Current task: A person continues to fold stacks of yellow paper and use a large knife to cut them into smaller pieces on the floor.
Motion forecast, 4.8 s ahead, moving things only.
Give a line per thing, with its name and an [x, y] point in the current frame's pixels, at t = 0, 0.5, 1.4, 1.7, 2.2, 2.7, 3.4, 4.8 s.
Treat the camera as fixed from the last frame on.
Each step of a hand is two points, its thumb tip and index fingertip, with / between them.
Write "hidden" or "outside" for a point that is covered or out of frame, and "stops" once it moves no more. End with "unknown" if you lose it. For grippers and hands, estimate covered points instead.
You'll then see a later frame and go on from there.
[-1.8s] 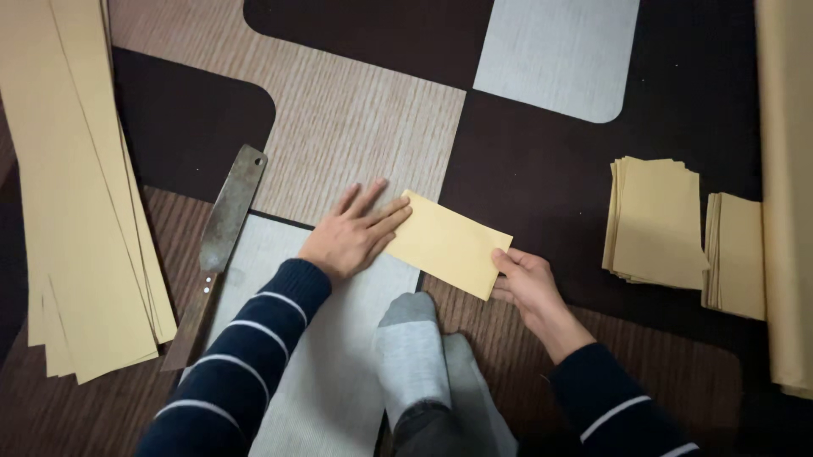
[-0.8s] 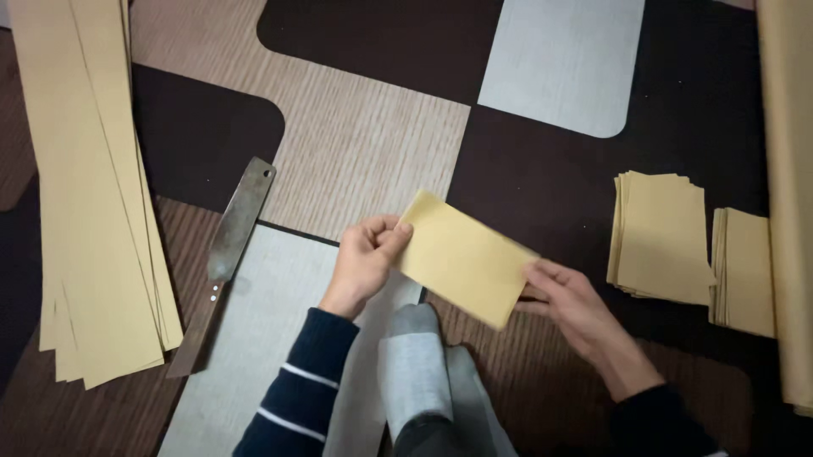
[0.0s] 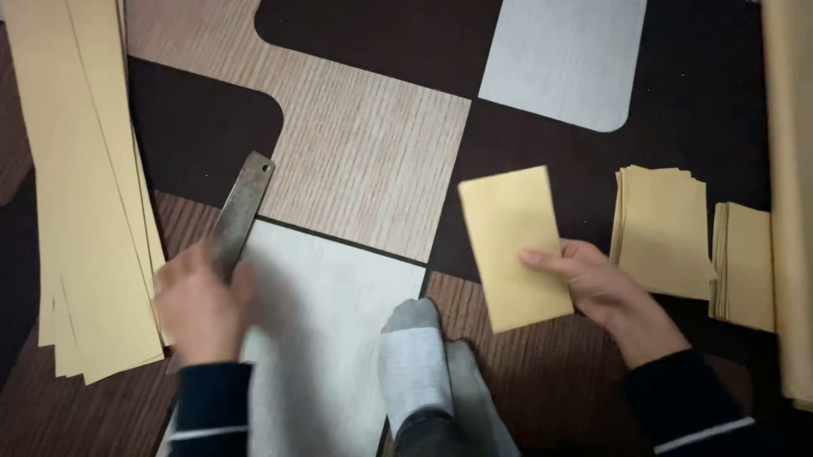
large knife with wooden handle: [225, 254] [273, 241] [371, 260] [374, 258] [430, 234] [424, 233] [405, 237] [262, 261]
small folded yellow paper: [516, 249] [546, 240] [559, 245] [553, 247] [527, 258] [520, 259] [541, 260] [675, 226]
left hand: [246, 273]/[207, 251] [275, 273]/[258, 264] [336, 300]/[325, 268] [340, 296]/[330, 269] [401, 271]/[393, 241] [394, 271]/[385, 241] [378, 263]/[367, 232] [265, 295]/[242, 288]
right hand: [518, 258]/[515, 258] [557, 243]/[532, 238] [573, 246]/[549, 241] [566, 249]/[541, 245] [529, 261]/[527, 267] [523, 263]/[521, 267] [550, 268]/[538, 268] [675, 232]/[682, 233]

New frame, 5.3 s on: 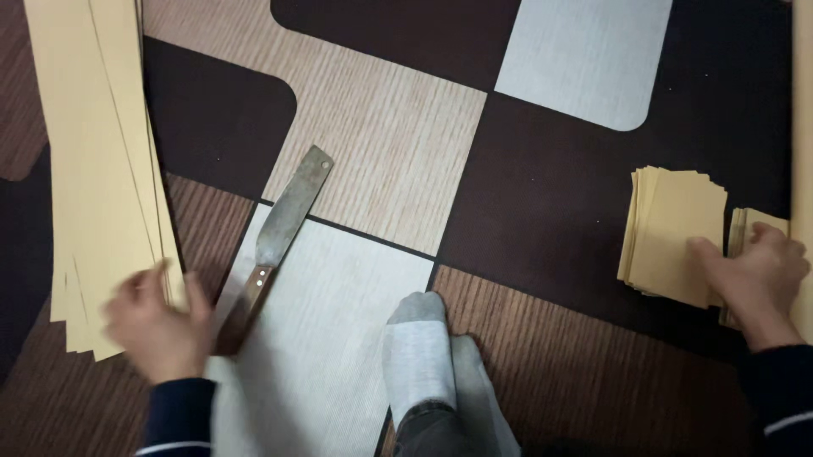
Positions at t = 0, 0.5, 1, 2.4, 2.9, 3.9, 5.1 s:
long yellow paper strip: [95, 168] [95, 168] [92, 165] [103, 159] [101, 161] [142, 147] [282, 182]
left hand: [189, 276]/[164, 262] [148, 301]/[67, 289] [103, 308]/[37, 295] [181, 324]/[151, 267] [172, 325]/[162, 297] [280, 292]/[296, 243] [391, 261]/[394, 269]
right hand: [695, 238]/[759, 230] [664, 228]/[699, 210] [638, 240]/[660, 220] [513, 268]/[505, 257] [516, 268]/[506, 259] [482, 258]/[467, 248] [514, 261]/[503, 258]

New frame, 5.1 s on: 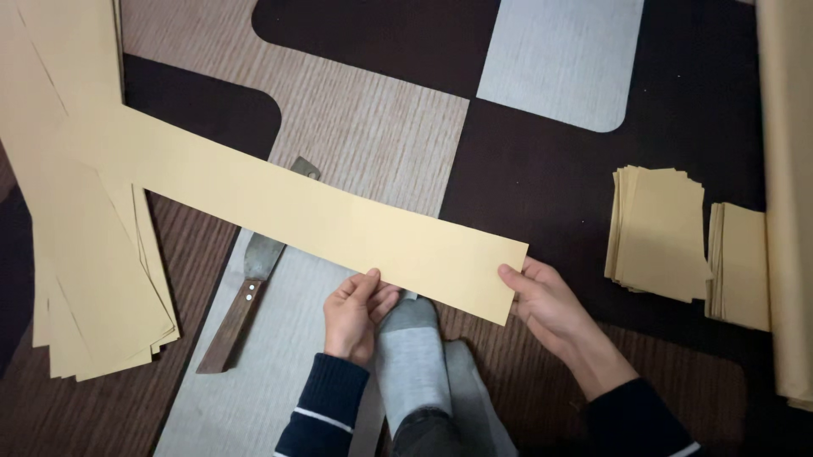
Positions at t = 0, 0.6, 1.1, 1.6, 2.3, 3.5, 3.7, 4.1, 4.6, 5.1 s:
long yellow paper strip: [260, 197] [430, 280] [321, 208] [424, 240] [420, 239] [448, 249] [451, 252] [463, 262] stops
left hand: [377, 270]/[380, 278] [270, 249]/[276, 241] [296, 227]/[292, 194] [421, 278]/[440, 256] [425, 281]/[445, 264] [331, 247]/[351, 214] [331, 250]/[353, 220] [353, 271]/[370, 234] [349, 243]/[357, 230] [351, 247]/[363, 205]
right hand: [498, 265]/[487, 262] [662, 319]/[650, 322] [537, 261]/[530, 258] [542, 251]/[518, 254] [520, 260]/[513, 260] [549, 262]/[536, 260] [554, 262]/[541, 261] [566, 270]/[552, 271] stops

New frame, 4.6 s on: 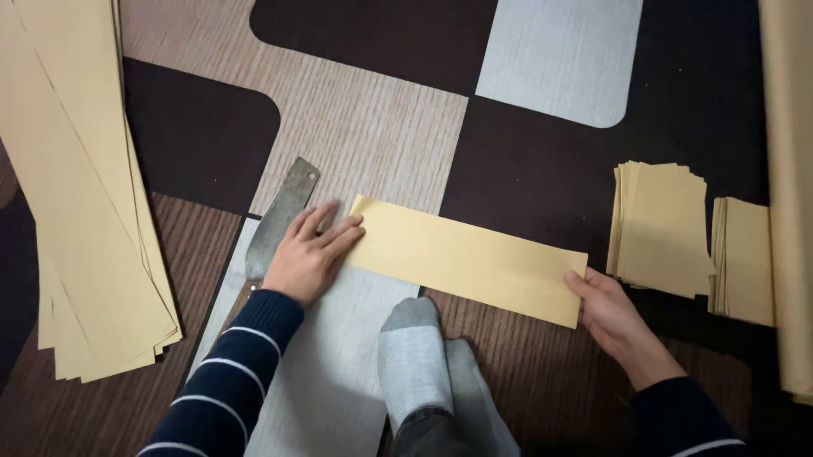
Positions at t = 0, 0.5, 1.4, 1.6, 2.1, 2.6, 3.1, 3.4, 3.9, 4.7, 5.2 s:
large knife with wooden handle: [262, 261] [262, 261] [262, 261] [262, 261] [264, 264] [364, 256] [368, 259] [377, 257] [425, 238] [411, 222] [418, 211]
long yellow paper strip: [465, 260] [463, 260] [505, 286] [498, 286] [569, 270] [586, 257] [591, 253] [572, 257] [548, 281] [567, 260] [575, 259]
left hand: [353, 244]/[361, 231] [355, 248]/[366, 206] [457, 245]/[451, 242] [453, 242]/[439, 245] [276, 313]/[237, 302] [336, 305]/[324, 275] [341, 305]/[331, 279] [349, 299]/[337, 271] [401, 274]/[388, 241] [390, 254]/[375, 227] [395, 238]/[384, 210]
right hand: [567, 268]/[556, 270] [570, 272]/[559, 274] [561, 287]/[598, 215] [515, 293]/[501, 277] [577, 264]/[561, 275] [596, 247]/[572, 261] [602, 244]/[573, 249] [587, 248]/[563, 245] [553, 267]/[540, 263] [566, 250]/[555, 251] [581, 255]/[571, 257]

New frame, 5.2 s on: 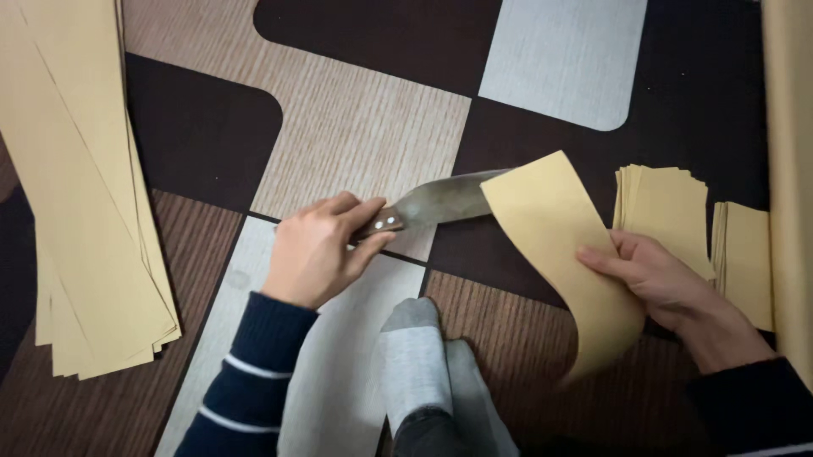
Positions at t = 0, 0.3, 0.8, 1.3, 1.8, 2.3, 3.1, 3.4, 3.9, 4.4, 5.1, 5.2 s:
large knife with wooden handle: [418, 208] [440, 214] [278, 196] stops
long yellow paper strip: [574, 258] [540, 271] [551, 290] [500, 263] [426, 225] [399, 249] [446, 258] stops
yellow paper half-strip: hidden hidden [550, 278] [504, 268] [492, 273] stops
left hand: [394, 235]/[383, 207] [422, 243]/[408, 210] [276, 220]/[253, 212] [433, 226]/[440, 241] [346, 212]/[355, 221] [319, 231]/[316, 229] [455, 299]/[480, 277] [455, 299]/[480, 279] [437, 280]/[450, 244] [401, 262]/[413, 228] stops
right hand: [580, 254]/[571, 256] [545, 268]/[529, 262] [556, 266]/[547, 260] [492, 243]/[499, 232] [497, 295]/[503, 258] [498, 264]/[502, 266] [503, 257]/[497, 256] [495, 254]/[491, 259] stops

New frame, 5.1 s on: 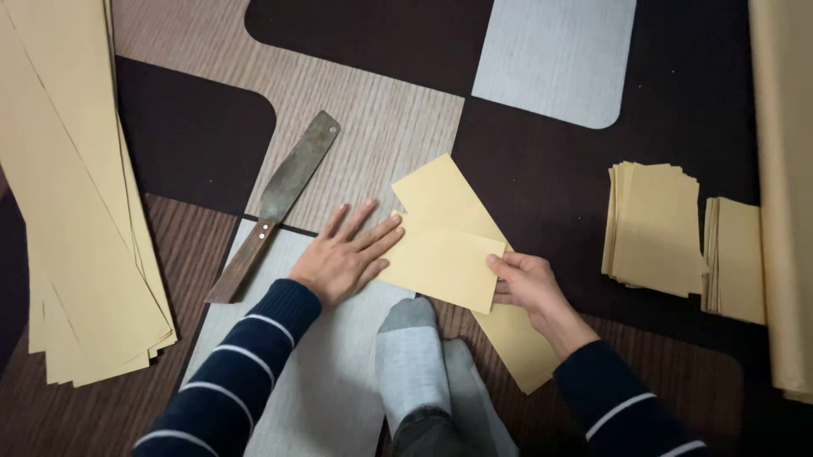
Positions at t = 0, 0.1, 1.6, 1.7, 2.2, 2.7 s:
large knife with wooden handle: [276, 204] [276, 204] [273, 206] [272, 207] [363, 260] [374, 265]
long yellow paper strip: [442, 260] [442, 261] [520, 268] [522, 270] [546, 258] [529, 268]
left hand: [389, 262]/[404, 230] [389, 263]/[404, 227] [271, 257]/[244, 242] [268, 254]/[245, 237] [337, 300]/[324, 265] [351, 297]/[340, 266]
right hand: [486, 255]/[484, 262] [486, 256]/[483, 263] [523, 260]/[506, 263] [527, 259]/[510, 261] [556, 252]/[533, 251] [535, 265]/[519, 268]

